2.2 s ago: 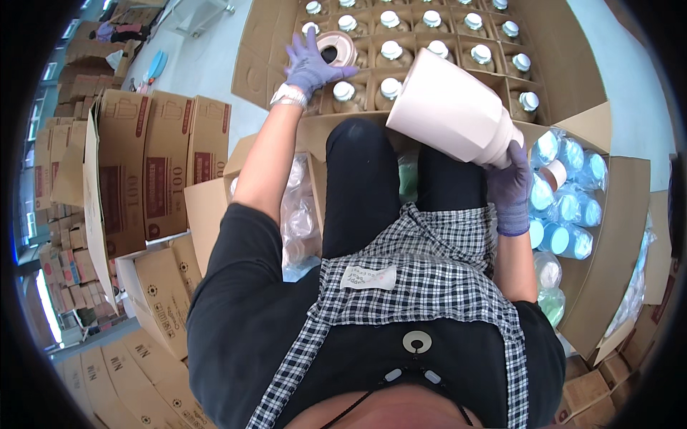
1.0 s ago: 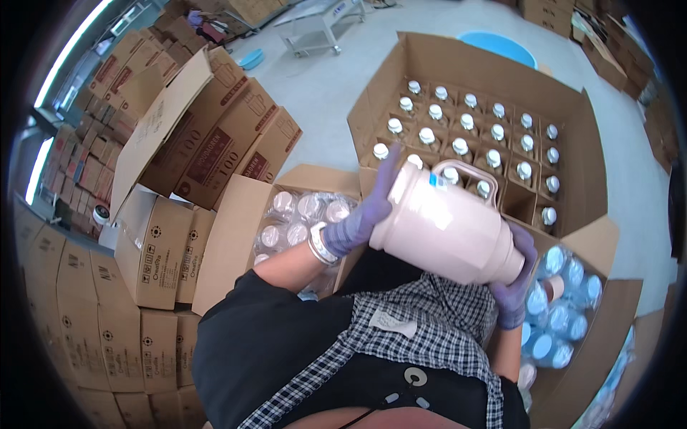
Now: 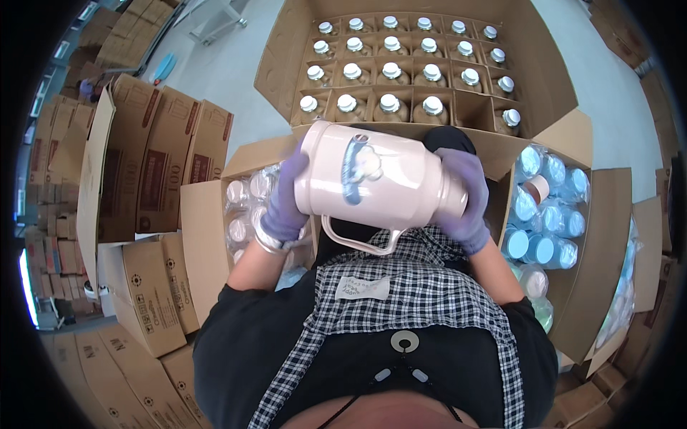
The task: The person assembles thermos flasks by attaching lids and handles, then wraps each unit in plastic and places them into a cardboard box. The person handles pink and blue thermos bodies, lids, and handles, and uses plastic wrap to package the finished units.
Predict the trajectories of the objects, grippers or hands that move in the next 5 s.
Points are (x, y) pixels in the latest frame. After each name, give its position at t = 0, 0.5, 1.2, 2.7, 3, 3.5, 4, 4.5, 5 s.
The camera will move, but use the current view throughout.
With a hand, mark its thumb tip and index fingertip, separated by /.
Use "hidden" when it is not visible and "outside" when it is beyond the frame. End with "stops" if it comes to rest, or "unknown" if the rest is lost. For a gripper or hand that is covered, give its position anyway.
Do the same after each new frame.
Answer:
pink thermos body: (378, 179) (393, 171) (392, 184) (401, 135) (375, 139) (371, 165) (421, 158) (417, 172) (378, 193)
pink round thermos base: (308, 166) (322, 169) (303, 172) (345, 119) (294, 126) (318, 115) (429, 117) (428, 133) (374, 145)
pink cup lid: (535, 190) (535, 190) (535, 190) (527, 143) (447, 149) (410, 196) (418, 202) (411, 214) (408, 188)
left hand: (306, 158)/(325, 124) (305, 153)/(333, 127) (326, 203)/(334, 183) (333, 124)/(347, 108) (290, 134)/(307, 111) (303, 136)/(305, 123) (423, 123)/(390, 111) (429, 148)/(410, 135) (438, 170)/(417, 146)
right hand: (432, 199)/(447, 151) (469, 184)/(465, 149) (449, 223)/(469, 178) (511, 156)/(552, 145) (433, 188)/(476, 137) (410, 186)/(426, 150) (540, 223)/(546, 220) (549, 216)/(549, 211) (478, 134)/(467, 108)

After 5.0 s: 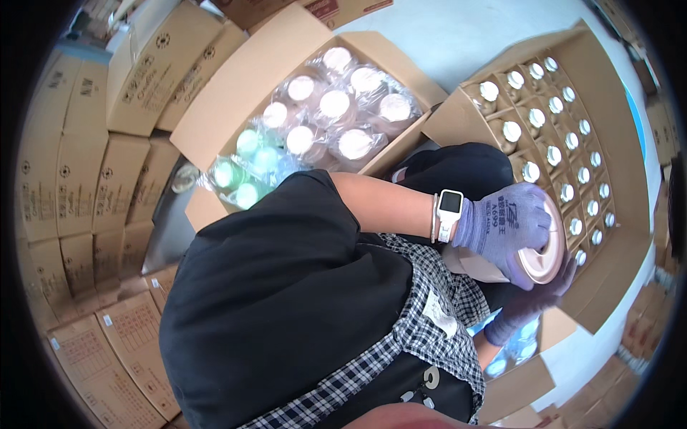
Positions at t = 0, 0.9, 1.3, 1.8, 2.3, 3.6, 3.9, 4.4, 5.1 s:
pink thermos body: (488, 255) (474, 243) (475, 248) (510, 292) (510, 292) (496, 316) (476, 356) (425, 366) (436, 383)
pink round thermos base: (540, 238) (466, 262) (445, 267) (483, 327) (483, 327) hidden hidden hidden hidden
pink cup lid: (489, 255) (512, 215) (518, 217) (515, 215) (511, 213) (542, 272) (490, 384) (441, 365) (441, 386)
clear plastic bag: (303, 142) (306, 140) (337, 90) (632, 255) (592, 199) (517, 305) (478, 361) (430, 366) (438, 384)
left hand: (526, 285)/(533, 249) (303, 153)/(289, 128) (325, 37)/(343, 36) unknown
right hand: (560, 292)/(568, 258) (485, 276)/(485, 272) (493, 267)/(503, 261) (553, 205)/(598, 197) (554, 208)/(550, 207) (495, 299)/(484, 300) (455, 371)/(453, 365) (418, 361)/(413, 361) (460, 333)/(477, 338)

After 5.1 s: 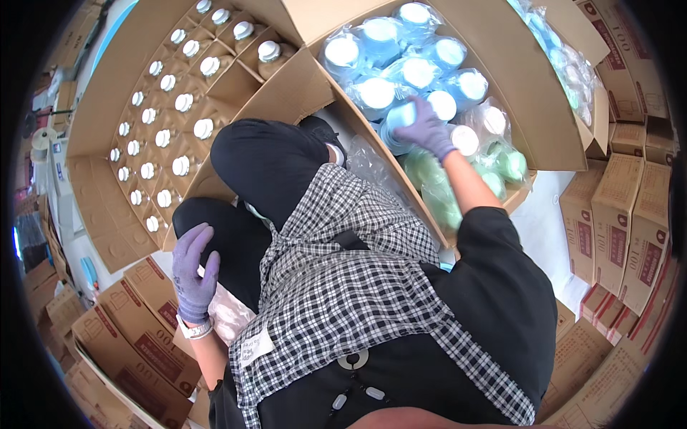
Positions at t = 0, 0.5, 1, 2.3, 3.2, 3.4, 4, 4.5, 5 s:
blue thermos body: (398, 133) (415, 120) (242, 154) (226, 200) (265, 32) (325, 25) (327, 31) (274, 177) (211, 192)
blue cup lid: (405, 118) (402, 149) (391, 237) (210, 67) stops
blue round thermos base: hidden hidden (119, 259) (161, 314) (134, 192) (141, 190) stops
silver glass liner with white stopper: (205, 130) (205, 130) (205, 130) (205, 130) (205, 130) (205, 130) (159, 182) (257, 274) hidden
left hand: (212, 254)/(208, 230) (227, 260)/(220, 239) (150, 234)/(160, 189) (227, 305)/(181, 299) (158, 186)/(149, 192) (183, 136)/(163, 133) (166, 202)/(121, 175) (243, 302)/(189, 282) (182, 266)/(165, 245)
right hand: (402, 131)/(411, 98) (434, 104)/(414, 108) (400, 291)/(291, 281) (188, 165)/(193, 197) (289, 81)/(303, 17) (348, 64)/(370, 14) (383, 61)/outside (248, 186)/(217, 158) (186, 246)/(149, 192)

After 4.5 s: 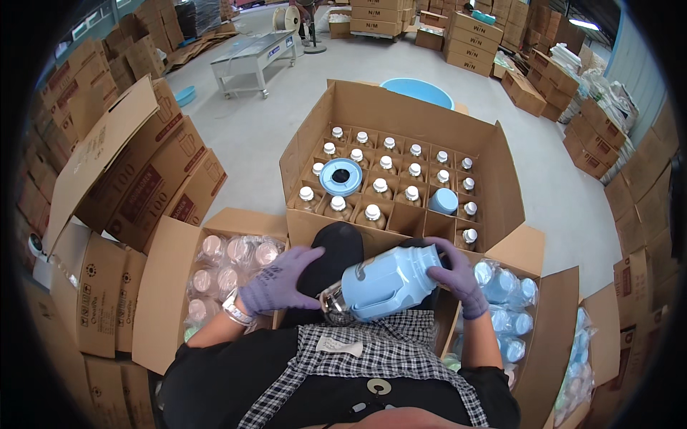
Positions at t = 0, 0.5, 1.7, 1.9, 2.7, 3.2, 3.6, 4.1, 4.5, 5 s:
blue thermos body: (389, 283) (368, 241) (342, 271) (341, 273) (332, 256) (418, 243) (416, 223) (408, 274) (399, 263) (376, 238)
blue round thermos base: (340, 176) (340, 176) (340, 176) (340, 176) (340, 176) (336, 174) (372, 202) (376, 274) (363, 269) (324, 230)
silver glass liner with white stopper: (337, 305) hidden (362, 266) (361, 271) (383, 269) (400, 230) hidden hidden hidden hidden
left hand: (320, 302)/(320, 248) (333, 239)/(332, 215) (356, 272)/(350, 242) (352, 274)/(352, 247) (318, 267)/(318, 235) (350, 191)/(332, 154) (382, 206)/(384, 177) (369, 318)/(399, 240) (363, 313)/(373, 226) (331, 245)/(328, 198)
right hand: (431, 273)/(427, 244) (418, 251)/(430, 213) (358, 293)/(375, 267) (360, 297)/(377, 273) (365, 287)/(381, 231) (465, 258)/(458, 245) (469, 249)/(464, 234) (446, 258)/(429, 249) (431, 255)/(422, 244) (438, 242)/(432, 223)

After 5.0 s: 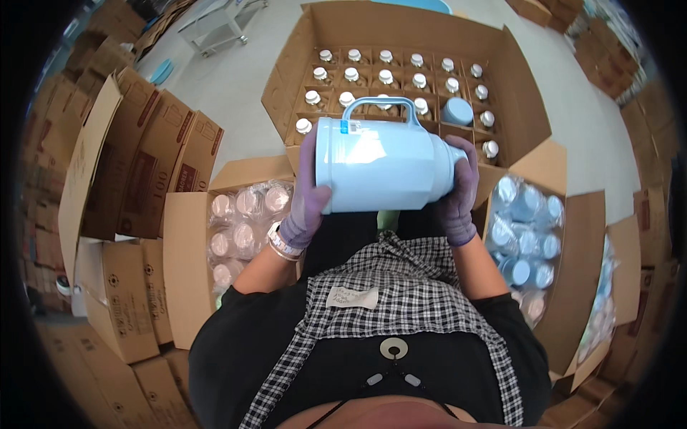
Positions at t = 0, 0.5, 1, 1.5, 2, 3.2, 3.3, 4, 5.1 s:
blue thermos body: (386, 165) (367, 203) (379, 189) (368, 176) (364, 166) (335, 161) (344, 171) (432, 185) (400, 223)
blue cup lid: (457, 112) (457, 112) (457, 112) (457, 112) (457, 112) (409, 151) (409, 167) (476, 141) (401, 173)
blue round thermos base: (323, 165) (317, 190) (315, 187) (295, 171) (298, 158) (292, 159) (315, 161) hidden (381, 252)
left hand: (331, 184)/(322, 128) (323, 211)/(329, 189) (330, 195)/(327, 163) (318, 177)/(313, 158) (317, 171)/(309, 154) (314, 192)/(301, 143) (329, 204)/(309, 143) (317, 199)/(322, 156) (238, 251)/(223, 251)
right hand: (460, 162)/(450, 139) (421, 243)/(432, 209) (455, 184)/(448, 163) (423, 194)/(437, 149) (433, 151)/(417, 134) (419, 134)/(402, 135) (420, 142)/(396, 152) (461, 164)/(473, 119) (410, 227)/(412, 199)

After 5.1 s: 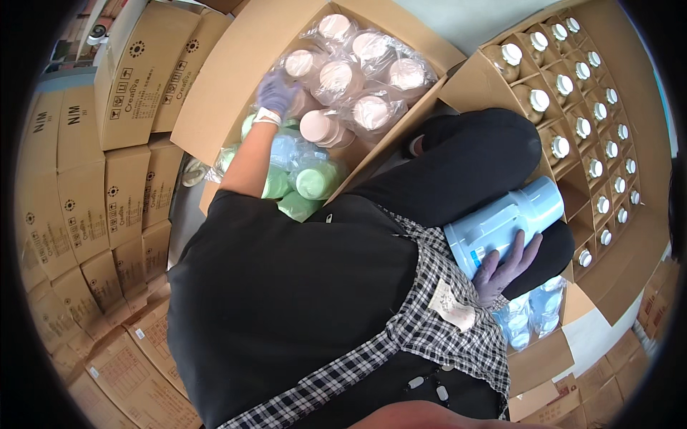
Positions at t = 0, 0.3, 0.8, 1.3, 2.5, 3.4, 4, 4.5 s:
blue thermos body: (492, 233) (493, 232) (491, 226) (491, 226) (491, 226) (494, 259) (513, 310) (518, 174)
blue cup lid: (540, 202) (542, 197) (557, 220) (557, 220) (557, 220) (513, 322) (506, 365) (578, 224)
blue round thermos base: (458, 252) (456, 252) (464, 267) (464, 267) hidden (495, 249) (519, 284) (467, 145)
clear plastic bag: (286, 99) (269, 86) (633, 72) (641, 125) (507, 218) (501, 291) (507, 327) (535, 198)
left hand: (304, 86)/(286, 74) (254, 78)/(248, 77) unknown
right hand: (496, 252)/(522, 232) (500, 249)/(526, 230) (543, 159)/(617, 145) (631, 169)/(633, 155) (463, 305)/(467, 291) (478, 308)/(475, 298) (488, 329)/(497, 327) (509, 233)/(499, 221)

